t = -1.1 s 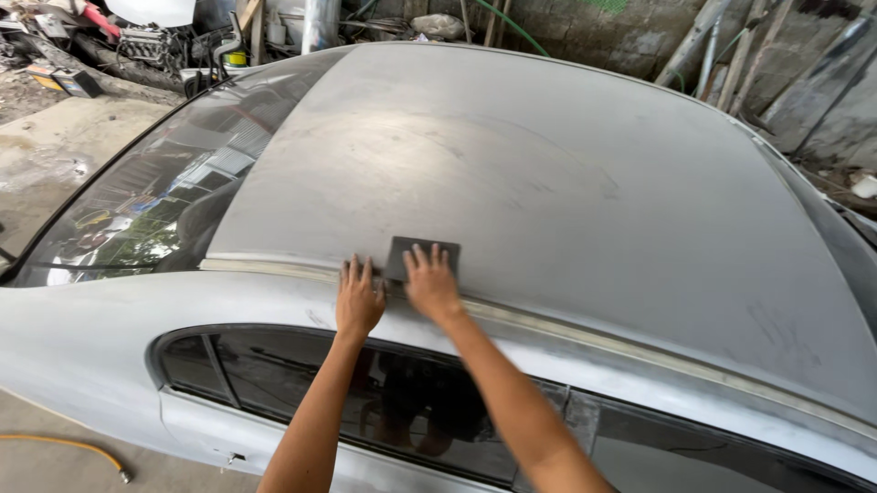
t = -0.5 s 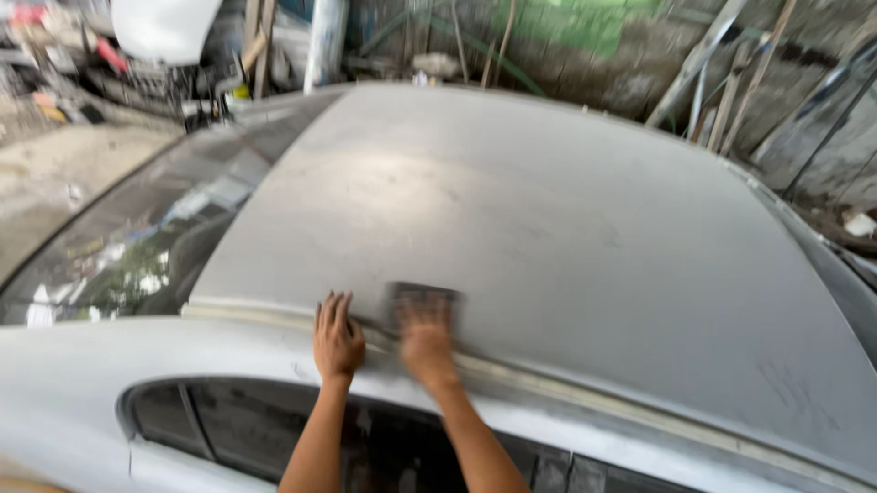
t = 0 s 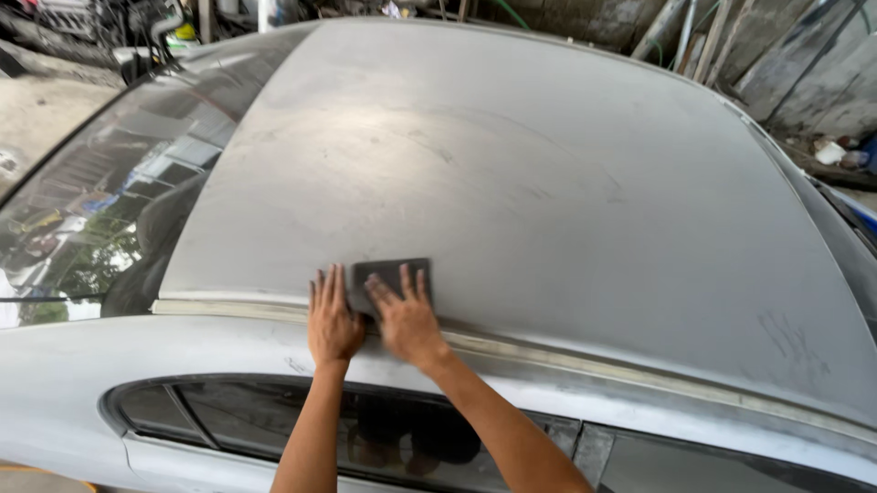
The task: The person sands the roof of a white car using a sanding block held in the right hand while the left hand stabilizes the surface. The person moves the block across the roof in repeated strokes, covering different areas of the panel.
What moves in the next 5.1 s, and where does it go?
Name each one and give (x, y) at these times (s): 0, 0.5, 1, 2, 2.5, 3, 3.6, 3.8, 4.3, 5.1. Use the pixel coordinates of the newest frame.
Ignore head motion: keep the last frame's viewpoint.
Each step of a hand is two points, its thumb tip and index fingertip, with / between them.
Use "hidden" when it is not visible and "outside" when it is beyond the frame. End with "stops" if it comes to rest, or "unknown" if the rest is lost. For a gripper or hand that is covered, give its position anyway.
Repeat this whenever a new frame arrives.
dark gray sanding pad: (392, 286) (382, 291) (399, 280) (396, 276) (383, 274) (399, 280) (469, 226) (519, 188) (491, 179) (408, 223)
left hand: (351, 300)/(342, 264) (341, 310)/(338, 270) (345, 308)/(346, 272) (341, 306)/(341, 273) (339, 303)/(338, 273) (336, 306)/(338, 276) (334, 306)/(337, 278) (335, 306)/(338, 278) (331, 306)/(331, 275) (330, 313)/(334, 275)
right hand: (407, 305)/(391, 274) (392, 305)/(378, 276) (417, 291)/(398, 264) (406, 295)/(381, 276) (396, 285)/(377, 262) (402, 299)/(393, 273) (457, 243)/(453, 217) (487, 193)/(499, 173) (462, 180)/(474, 166) (409, 242)/(398, 219)

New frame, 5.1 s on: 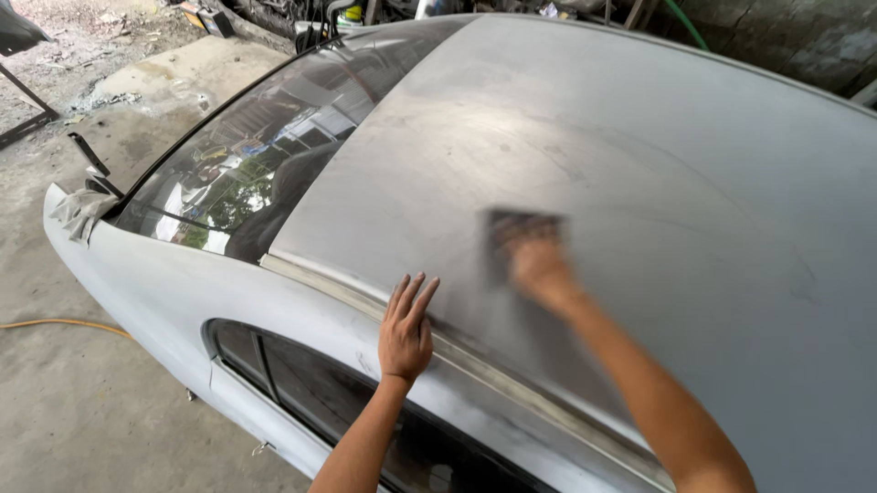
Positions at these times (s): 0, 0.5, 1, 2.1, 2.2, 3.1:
dark gray sanding pad: (523, 240) (504, 226) (469, 238) (576, 195) (645, 181) (447, 284)
left hand: (419, 317)/(434, 279) (420, 319)/(433, 281) (420, 320)/(437, 283) (422, 321)/(440, 281) (422, 321)/(440, 280) (439, 323)/(458, 288)
right hand: (519, 261)/(514, 233) (493, 235)/(493, 216) (463, 255)/(458, 228) (558, 204)/(557, 189) (607, 164)/(616, 151) (447, 315)/(430, 289)

